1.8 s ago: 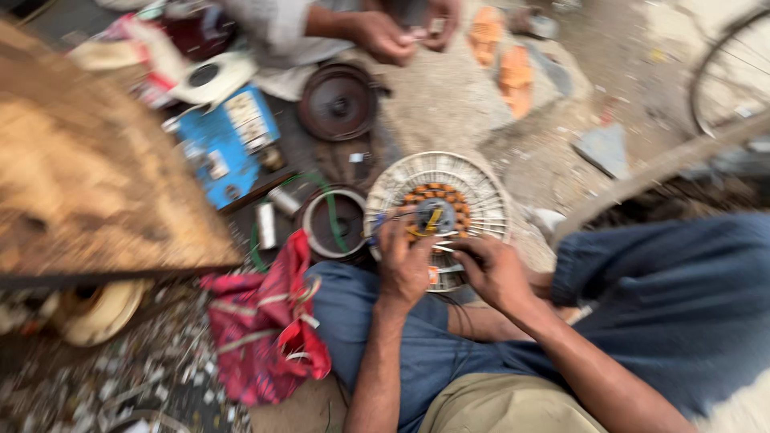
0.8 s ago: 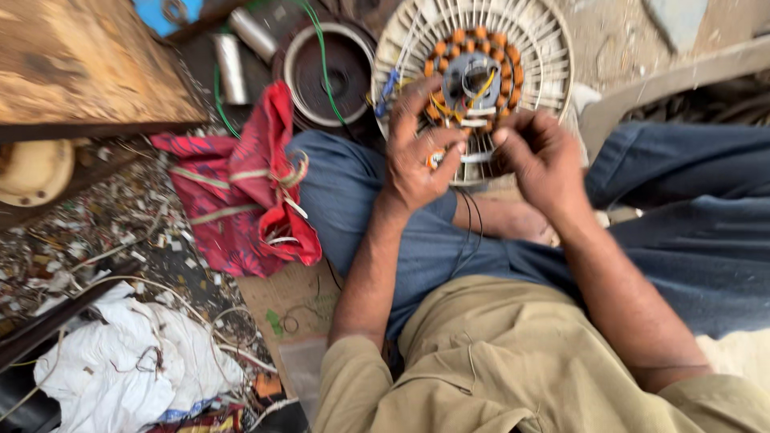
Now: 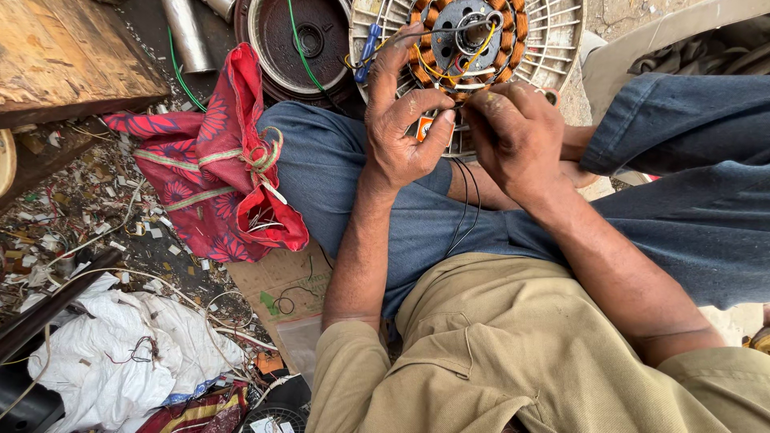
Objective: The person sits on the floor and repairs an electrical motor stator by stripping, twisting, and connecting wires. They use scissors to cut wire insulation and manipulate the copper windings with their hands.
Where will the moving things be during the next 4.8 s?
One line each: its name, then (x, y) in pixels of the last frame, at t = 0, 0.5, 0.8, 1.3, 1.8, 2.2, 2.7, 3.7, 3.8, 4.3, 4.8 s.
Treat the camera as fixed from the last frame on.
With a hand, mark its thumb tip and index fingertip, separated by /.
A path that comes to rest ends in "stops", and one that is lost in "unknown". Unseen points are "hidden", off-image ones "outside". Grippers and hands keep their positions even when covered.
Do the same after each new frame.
orange-handled scissors: hidden hidden hidden hidden hidden hidden (477, 154) (483, 157) (489, 158) (492, 167) (454, 174)
thin black wire: (470, 190) (465, 187) (465, 188) (465, 189) (463, 189) (464, 190) (463, 191) (470, 214) (478, 203) (488, 213) (486, 210)
left hand: (447, 111)/(447, 103) (461, 99)/(457, 95) (455, 108)/(461, 99) (458, 107)/(459, 98) (460, 103)/(458, 97) (464, 104)/(464, 94) (463, 103)/(463, 93) (470, 99)/(471, 91) (473, 101)/(477, 89) (477, 109)/(479, 97) (477, 111)/(475, 103)
right hand: (466, 116)/(472, 99) (474, 115)/(474, 100) (480, 113)/(472, 91) (473, 102)/(480, 99) (490, 86)/(485, 103) (482, 104)/(486, 90) (490, 93)/(489, 111) (493, 103)/(487, 119) (501, 98)/(490, 118) (484, 143)/(495, 92) (502, 102)/(489, 122)

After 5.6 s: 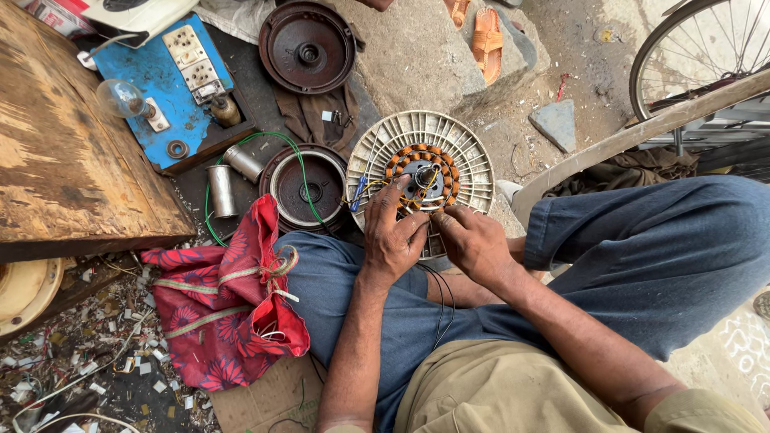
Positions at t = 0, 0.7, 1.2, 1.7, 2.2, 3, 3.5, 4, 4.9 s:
thin black wire: (445, 293) (439, 288) (435, 282) (434, 277) (433, 278) (431, 277) (432, 279) (429, 280) (453, 325)
right hand: (441, 233)/(433, 212) (449, 214)/(442, 227) (436, 214)/(439, 213) (432, 218)/(432, 207) (442, 210)/(438, 218) (435, 217)/(437, 206) (432, 214)/(434, 223) (433, 214)/(436, 217) (436, 236)/(438, 220)

